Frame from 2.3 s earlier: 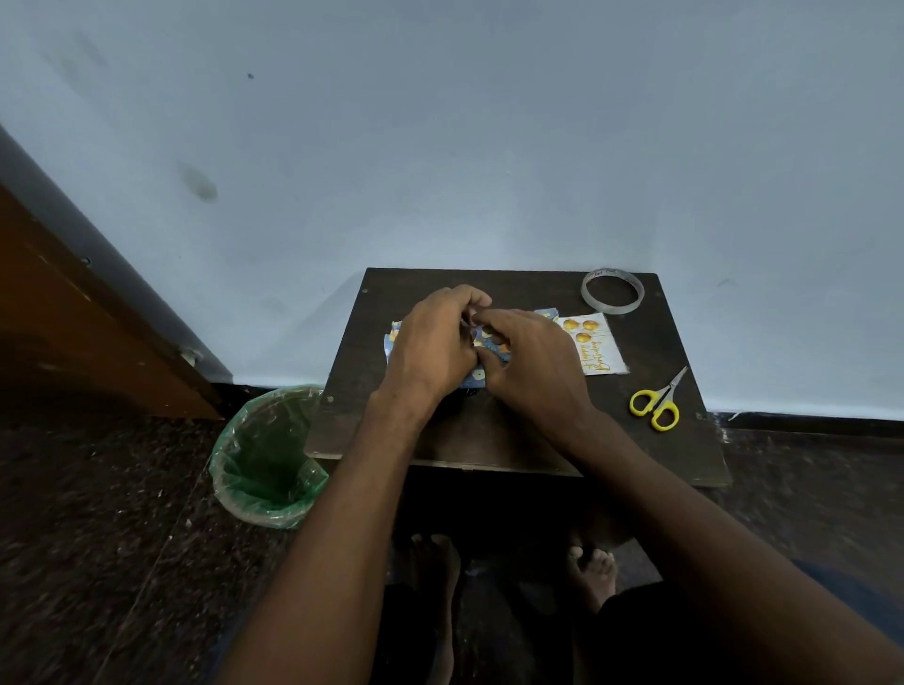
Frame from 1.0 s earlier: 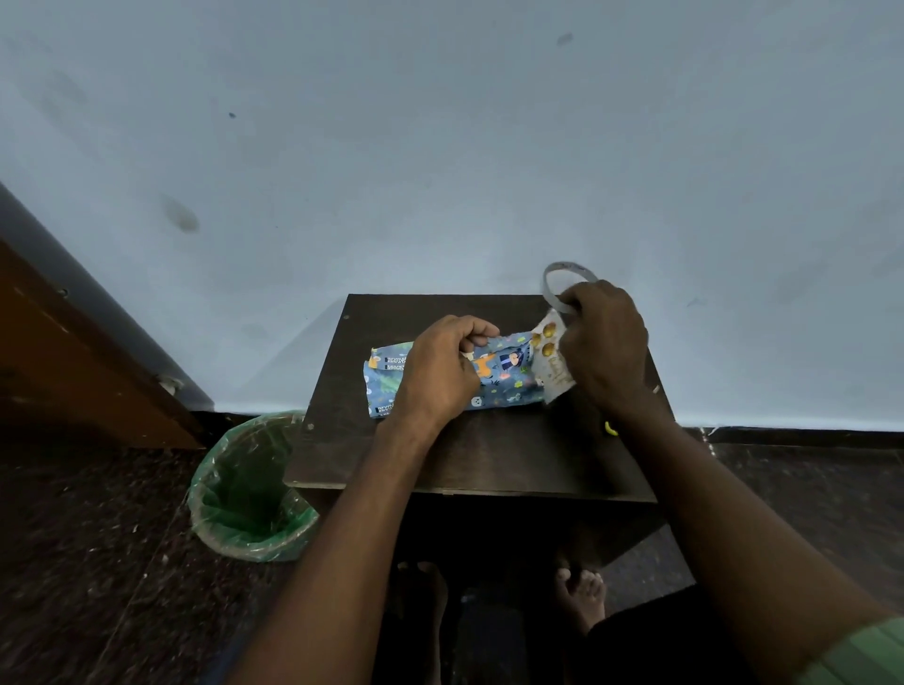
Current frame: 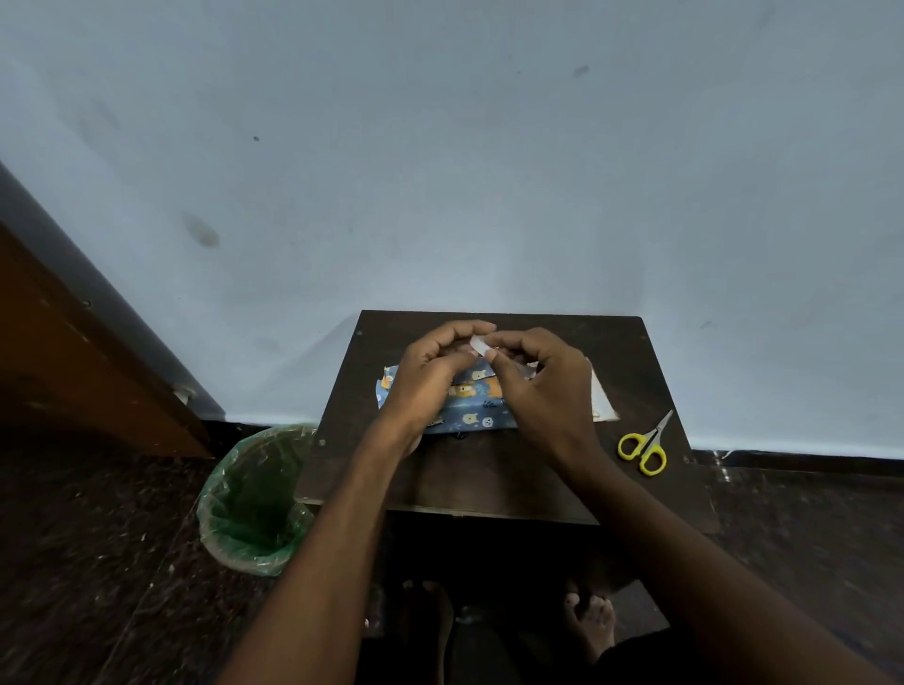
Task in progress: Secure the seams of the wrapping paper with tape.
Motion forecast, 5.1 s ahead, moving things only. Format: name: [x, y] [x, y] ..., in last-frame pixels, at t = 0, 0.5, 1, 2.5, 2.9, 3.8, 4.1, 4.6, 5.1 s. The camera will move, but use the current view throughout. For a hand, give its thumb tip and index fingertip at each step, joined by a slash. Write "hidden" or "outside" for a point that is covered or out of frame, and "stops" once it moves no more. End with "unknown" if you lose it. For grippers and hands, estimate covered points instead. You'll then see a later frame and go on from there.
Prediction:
roll of clear tape: [500, 360] [478, 347] [470, 328] [502, 376] [506, 387] [489, 401] [503, 402] [504, 401] [476, 392]
left hand: [472, 354]/[492, 330] [450, 327]/[465, 331] [446, 326]/[465, 334] [475, 344]/[483, 336] [475, 346]/[483, 350] [455, 314]/[488, 338] [493, 365]/[496, 348] [488, 349]/[492, 342] [475, 334]/[483, 341]
right hand: [492, 352]/[491, 336] [521, 334]/[519, 314] [498, 343]/[476, 338] [527, 324]/[510, 363] [521, 331]/[502, 363] [488, 357]/[481, 364] [502, 349]/[502, 361] [500, 347]/[501, 365] [489, 372]/[466, 361]

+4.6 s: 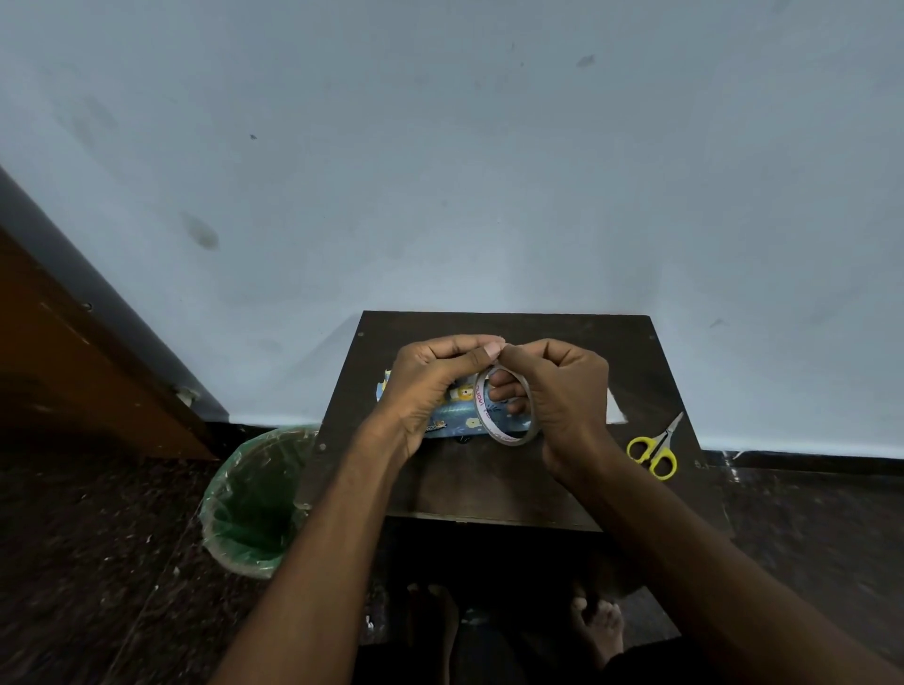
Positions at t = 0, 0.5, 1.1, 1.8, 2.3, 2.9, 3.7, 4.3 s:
roll of clear tape: [508, 405] [480, 396] [476, 405] [487, 407] [493, 409] [506, 424] stops
yellow-handled scissors: [657, 448] [657, 448] [657, 448] [657, 448] [657, 448] [621, 469] [577, 495] [570, 485]
left hand: [492, 351]/[496, 343] [478, 336]/[487, 343] [471, 336]/[479, 336] [484, 356]/[484, 337] [493, 367]/[498, 352] [509, 389]/[507, 364] stops
right hand: [504, 350]/[506, 368] [493, 375]/[469, 364] [485, 386]/[495, 395] [496, 382]/[493, 376] [595, 418]/[604, 411] [615, 451]/[628, 432] [586, 458]/[584, 452] [581, 465]/[578, 440]

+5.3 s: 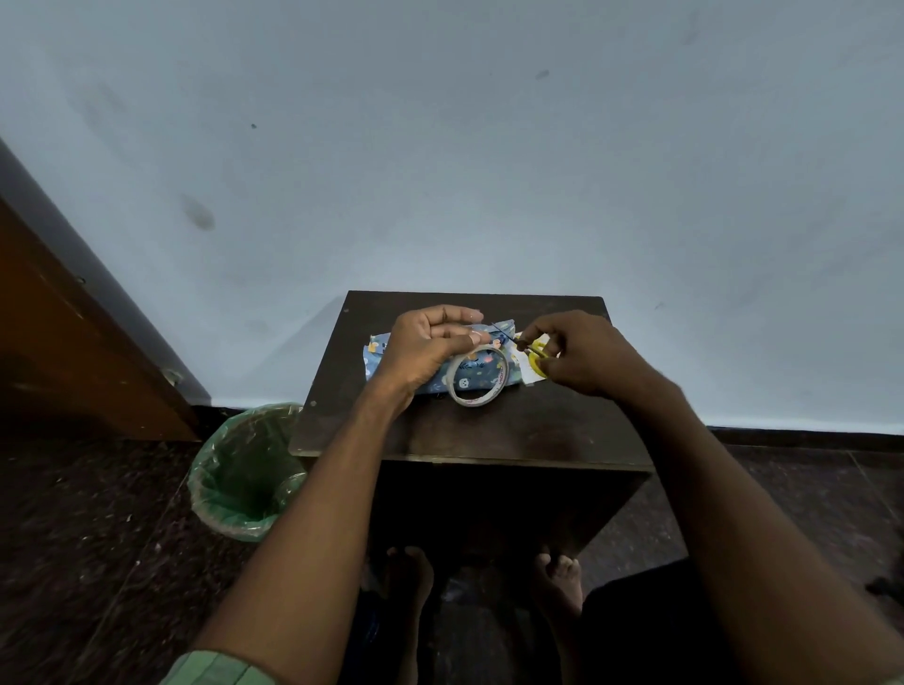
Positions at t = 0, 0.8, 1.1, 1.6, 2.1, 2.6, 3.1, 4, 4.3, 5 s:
roll of clear tape: [477, 376] [478, 379] [477, 380] [478, 375] [479, 379] [481, 383] [494, 360] [564, 386] stops
yellow-handled scissors: [530, 350] [514, 352] [516, 347] [540, 406] [533, 426] stops
small piece of clear tape: hidden hidden hidden [476, 309] [479, 310] [469, 302] [462, 299] [449, 302] [446, 305] [438, 300]
left hand: [480, 341]/[478, 323] [478, 348]/[483, 326] [480, 347]/[483, 320] [480, 343]/[476, 311] [485, 341]/[482, 312] [477, 335]/[470, 302] [478, 333]/[464, 300] [458, 364]/[447, 302] [454, 360]/[446, 301] [448, 353]/[438, 296]
right hand: [543, 361]/[519, 347] [517, 360]/[498, 339] [521, 351]/[499, 338] [547, 398]/[554, 387] [504, 365]/[499, 340] [492, 359]/[480, 355] [499, 348]/[490, 342] [463, 355]/[466, 327] [468, 363]/[457, 330] [471, 351]/[459, 339]

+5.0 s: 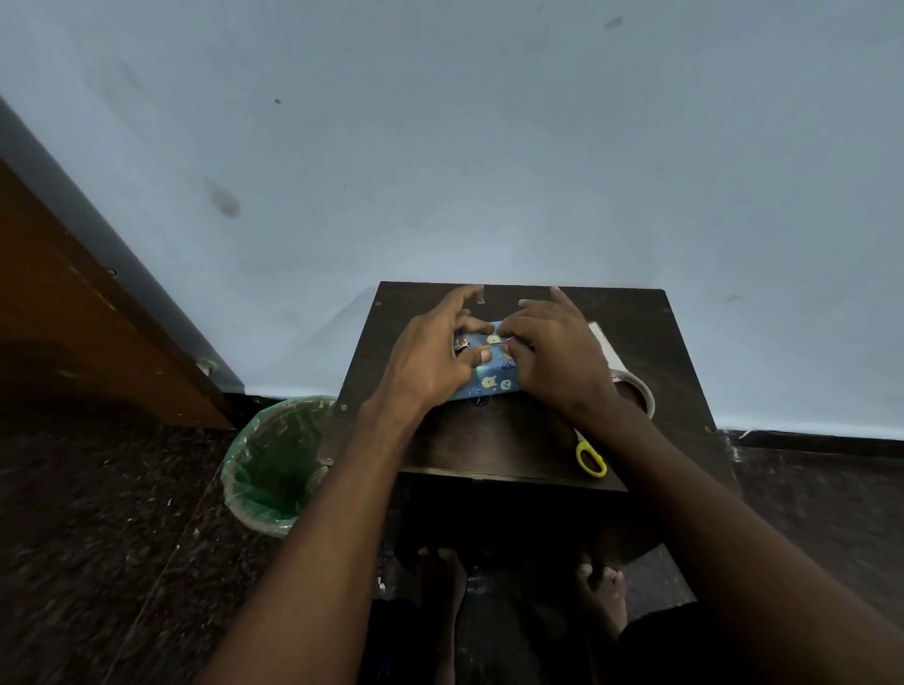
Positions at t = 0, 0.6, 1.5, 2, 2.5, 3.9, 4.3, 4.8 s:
small piece of clear tape: [479, 297] [462, 298] [469, 306] [479, 337] [481, 341] [476, 345] [474, 346] hidden
left hand: [490, 356]/[479, 292] [471, 366]/[460, 296] [469, 369]/[470, 304] [468, 364]/[475, 340] [469, 363]/[473, 341] [463, 349]/[469, 341] [465, 349]/[459, 326] [464, 348]/[459, 330]
right hand: [516, 354]/[502, 340] [497, 357]/[487, 344] [494, 359]/[484, 350] [499, 323]/[481, 328] [489, 338]/[487, 337] [486, 341]/[482, 342] [482, 343]/[476, 337] [501, 372]/[484, 374]

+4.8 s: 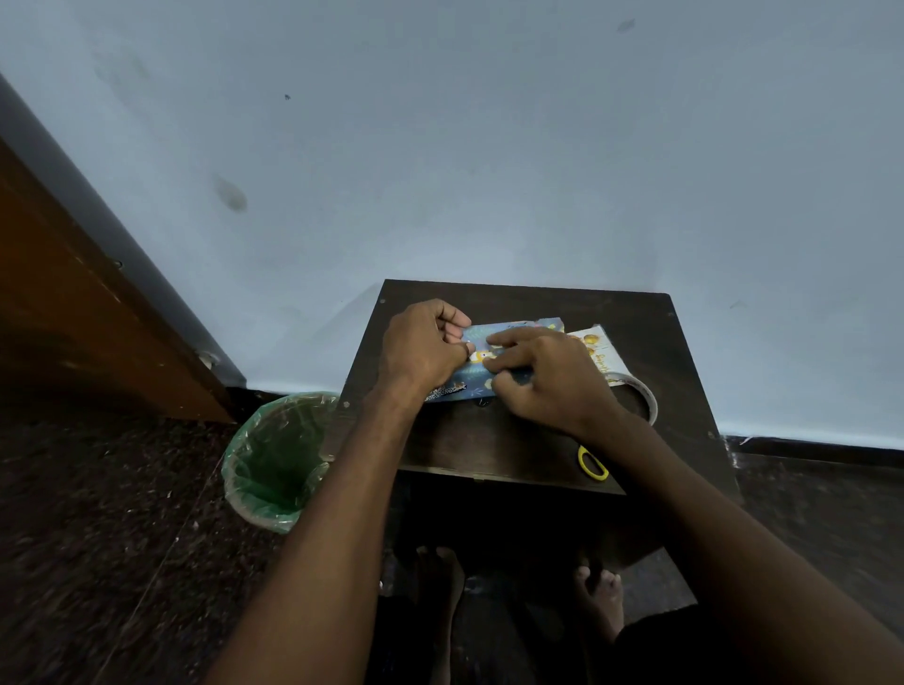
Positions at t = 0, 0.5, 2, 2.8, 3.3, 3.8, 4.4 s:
roll of clear tape: [626, 401] [626, 401] [626, 401] [626, 401] [621, 411] [591, 368] [547, 357]
left hand: [468, 348]/[463, 329] [483, 337]/[479, 309] [507, 380]/[508, 329] [484, 344]/[508, 308] [514, 346]/[526, 319] [515, 320]/[532, 334] [517, 320]/[524, 324]
right hand: [505, 373]/[489, 374] [554, 354]/[541, 322] [501, 378]/[507, 328] [509, 367]/[508, 346] [596, 390]/[579, 385] [586, 340]/[580, 337] [559, 335]/[552, 329]

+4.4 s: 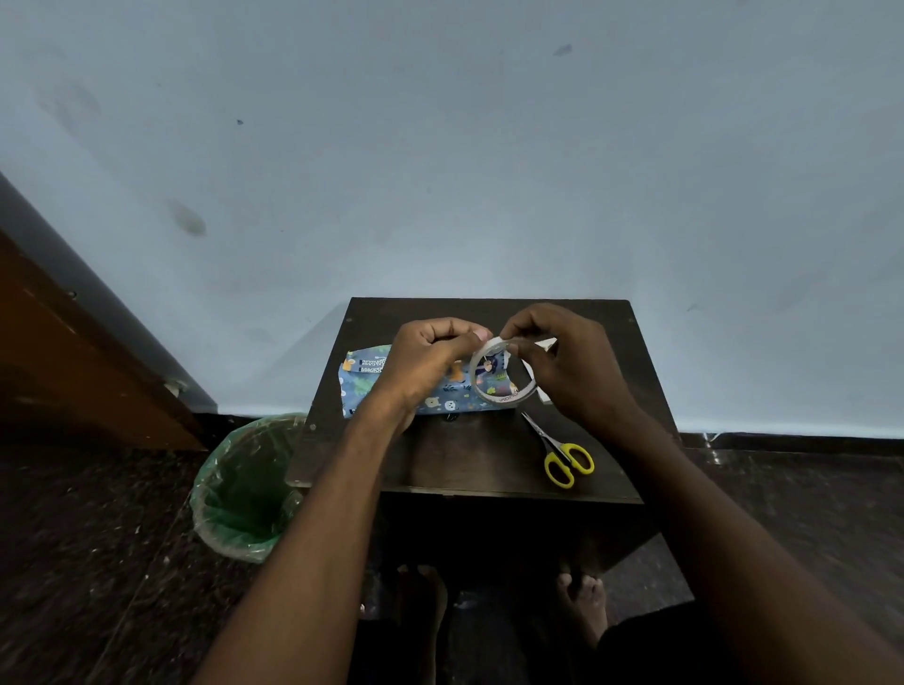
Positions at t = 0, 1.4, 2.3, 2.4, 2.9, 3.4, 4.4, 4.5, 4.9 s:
roll of clear tape: [504, 371] [488, 394] [488, 405] stops
yellow-handled scissors: [561, 455] [561, 455] [552, 440] [548, 433] [556, 413] [548, 368] [531, 373] stops
left hand: [477, 335]/[484, 339] [482, 347]/[482, 332] [486, 358]/[486, 342] [486, 362]/[486, 345] [492, 364]/[491, 345] [487, 356]/[492, 340] [477, 366]/[492, 342] [479, 366]/[492, 340] [489, 367]/[489, 323]
right hand: [518, 348]/[510, 343] [533, 405]/[536, 411] [561, 444]/[556, 424] [560, 425]/[553, 419] [567, 402]/[567, 388] [561, 379]/[534, 362] [535, 381]/[515, 358] [534, 379]/[517, 359] [542, 381]/[525, 360]

